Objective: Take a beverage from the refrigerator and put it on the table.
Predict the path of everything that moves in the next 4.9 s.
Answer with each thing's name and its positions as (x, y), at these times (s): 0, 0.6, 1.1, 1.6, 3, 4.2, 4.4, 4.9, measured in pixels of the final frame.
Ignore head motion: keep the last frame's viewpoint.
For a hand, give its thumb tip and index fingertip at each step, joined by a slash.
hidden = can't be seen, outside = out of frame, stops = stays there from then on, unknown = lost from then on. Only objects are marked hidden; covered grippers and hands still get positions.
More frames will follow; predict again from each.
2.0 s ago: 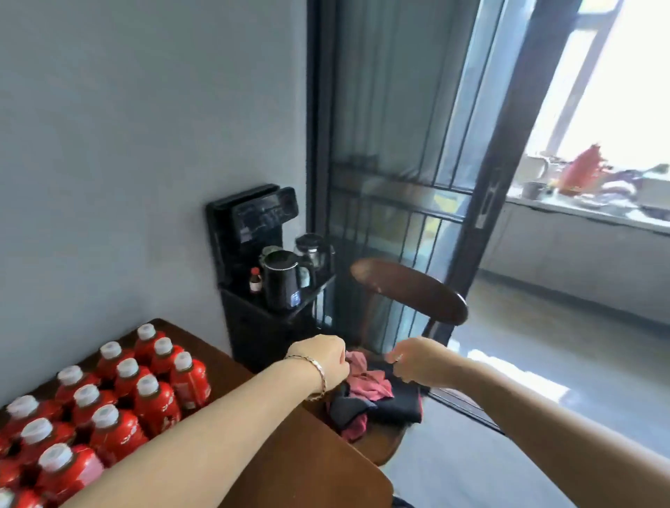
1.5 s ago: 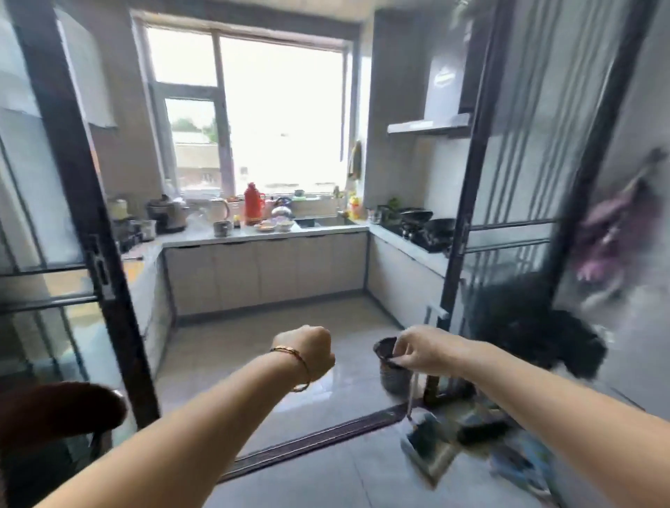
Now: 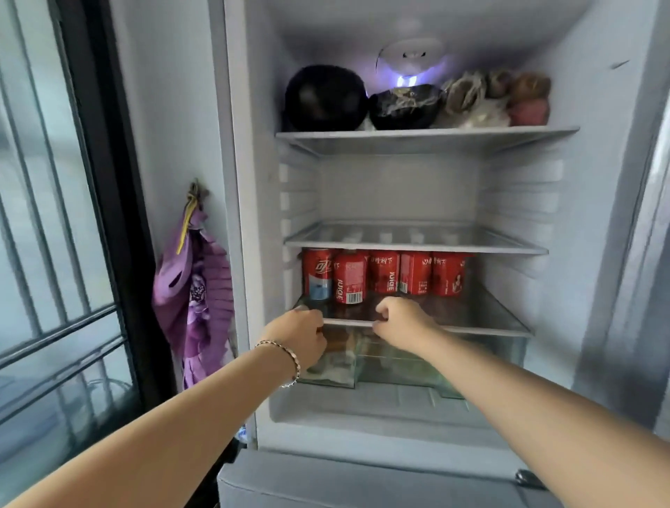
red juice bottle with white cap: (351, 278) (351, 275) (403, 289) (375, 302) (372, 301) (354, 297) stops
red juice bottle with white cap: (449, 273) (449, 273) (449, 273) (449, 273) (483, 293) (401, 295) (402, 301) (400, 304)
left hand: (321, 328)/(319, 328) (333, 310)/(325, 317) (341, 300)/(329, 309) (394, 260)/(384, 264) (388, 252)/(385, 254) (388, 279)/(380, 276) (388, 282)/(381, 278) (384, 285)/(376, 283)
right hand: (373, 322)/(375, 308) (336, 273)/(362, 253) (382, 289)/(417, 264) (358, 299)/(377, 271) (471, 273)/(508, 275) (383, 282)/(387, 259) (403, 271)/(415, 272) (404, 276)/(432, 255)

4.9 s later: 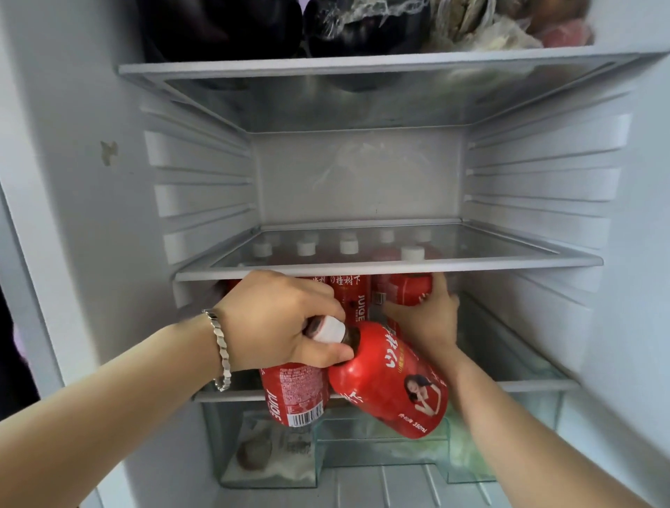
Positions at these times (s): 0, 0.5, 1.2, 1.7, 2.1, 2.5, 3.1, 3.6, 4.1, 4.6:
red juice bottle with white cap: (295, 383) (296, 379) (301, 384) outside hidden hidden hidden hidden hidden hidden
red juice bottle with white cap: (387, 379) (385, 378) (389, 394) outside hidden hidden hidden hidden hidden hidden
red juice bottle with white cap: (409, 292) (490, 339) (466, 373) (430, 442) outside hidden hidden hidden hidden hidden
left hand: (355, 350)/(341, 337) (355, 344)/(347, 331) (374, 364)/(364, 338) (328, 409)/(248, 413) unknown
right hand: (383, 303)/(420, 268) (455, 298)/(493, 285) (414, 308)/(444, 309) (347, 370)/(364, 360) outside unknown

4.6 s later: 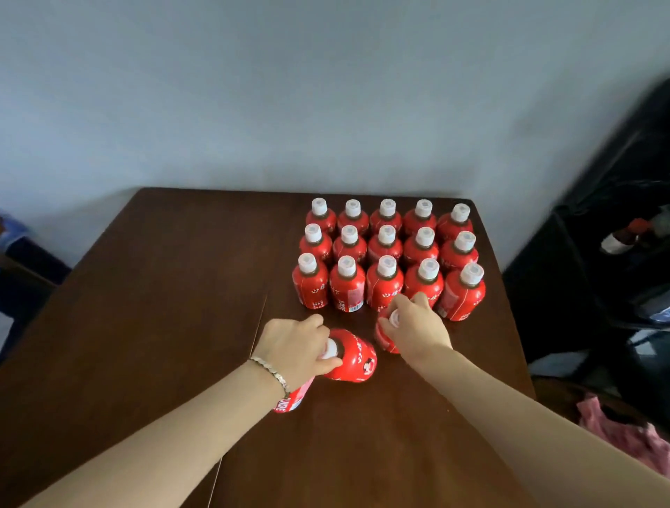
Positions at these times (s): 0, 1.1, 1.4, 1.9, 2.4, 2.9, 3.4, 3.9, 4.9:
red juice bottle with white cap: (294, 394) (289, 315) (302, 312) (304, 305) (308, 309) (295, 313) (258, 332) hidden hidden
red juice bottle with white cap: (349, 356) (327, 315) (338, 315) (342, 312) (341, 310) (327, 318) (327, 318) hidden hidden
red juice bottle with white cap: (390, 331) (380, 317) (380, 317) (382, 310) (380, 308) (368, 318) (368, 318) hidden hidden
left hand: (350, 347)/(331, 324) (295, 294)/(280, 286) (309, 291)/(295, 295) (313, 285)/(299, 277) (308, 284)/(303, 277) (302, 291)/(296, 274) (480, 505)/(471, 495) unknown
right hand: (382, 314)/(393, 310) (314, 327)/(359, 331) (327, 323)/(350, 327) (354, 333)/(384, 312) (347, 326)/(377, 315) (367, 368)/(368, 360) outside unknown

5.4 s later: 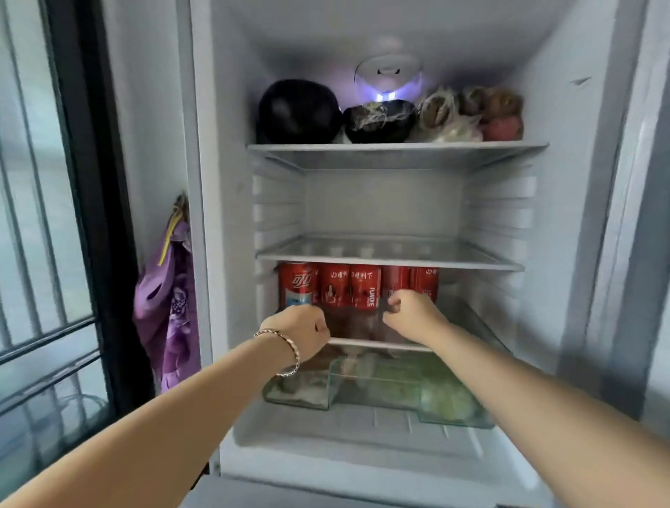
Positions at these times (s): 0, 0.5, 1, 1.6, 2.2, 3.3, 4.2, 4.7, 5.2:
red juice bottle with white cap: (365, 286) (363, 285) (357, 297) (349, 307) (350, 308) (301, 332) (257, 353) (259, 359) (252, 361)
red juice bottle with white cap: (424, 282) (424, 282) (424, 282) (419, 275) (418, 287) (352, 312) (314, 333) (316, 342) (310, 342)
red juice bottle with white cap: (334, 285) (334, 285) (334, 285) (334, 285) (334, 285) (334, 285) (342, 290) (358, 305) (360, 322)
left hand: (322, 324)/(324, 335) (325, 308)/(331, 312) (368, 265)/(355, 264) (359, 280)/(349, 283) (361, 277)/(351, 281) (362, 295)/(349, 289) (327, 310)/(306, 309) (332, 317)/(314, 316) (327, 315)/(308, 313)
right hand: (383, 315)/(386, 304) (347, 281)/(360, 278) (330, 315)/(363, 284) (399, 292)/(421, 288) (395, 294)/(427, 288) (342, 352)/(350, 297) (322, 308)/(353, 282) (341, 262)/(348, 263) (337, 284)/(354, 292)

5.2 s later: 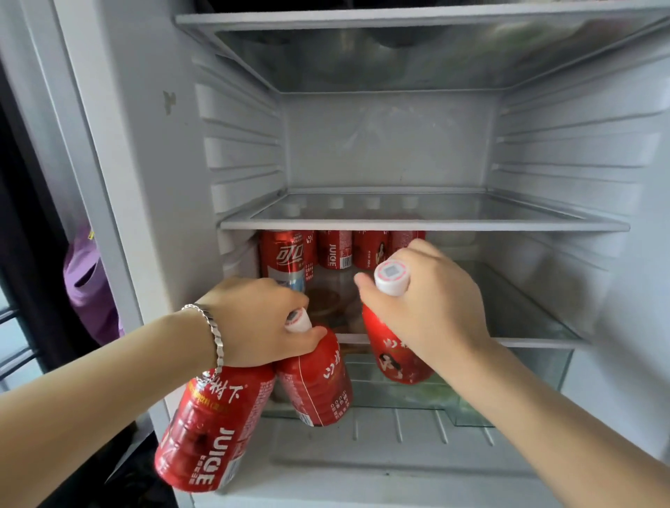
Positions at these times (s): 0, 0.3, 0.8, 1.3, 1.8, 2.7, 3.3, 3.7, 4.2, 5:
red juice bottle with white cap: (217, 419) (183, 455) hidden hidden hidden hidden hidden hidden hidden hidden
red juice bottle with white cap: (315, 375) (289, 392) outside hidden hidden hidden hidden hidden hidden hidden
red juice bottle with white cap: (396, 335) (371, 402) outside hidden hidden hidden hidden hidden hidden hidden
left hand: (337, 322)/(305, 316) (316, 339)/(280, 329) outside unknown
right hand: (352, 274)/(383, 286) (303, 324)/(328, 317) (119, 504)/(159, 452) unknown

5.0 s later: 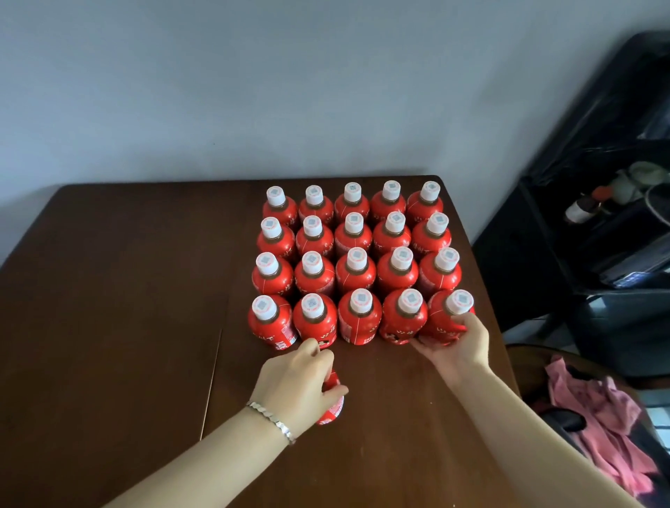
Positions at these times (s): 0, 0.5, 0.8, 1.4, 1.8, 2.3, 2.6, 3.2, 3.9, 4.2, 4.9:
red juice bottle with white cap: (329, 399) (268, 379) (251, 375) (261, 379) (242, 406) (201, 467) hidden hidden hidden hidden hidden
left hand: (354, 371)/(331, 361) (290, 361)/(273, 349) (253, 336)/(235, 322) (261, 338)/(246, 328) (280, 366)/(275, 364) outside unknown
right hand: (444, 321)/(445, 306) (351, 363)/(344, 358) (268, 401)/(293, 364) (285, 409)/(282, 388) (323, 415)/(323, 393) outside unknown

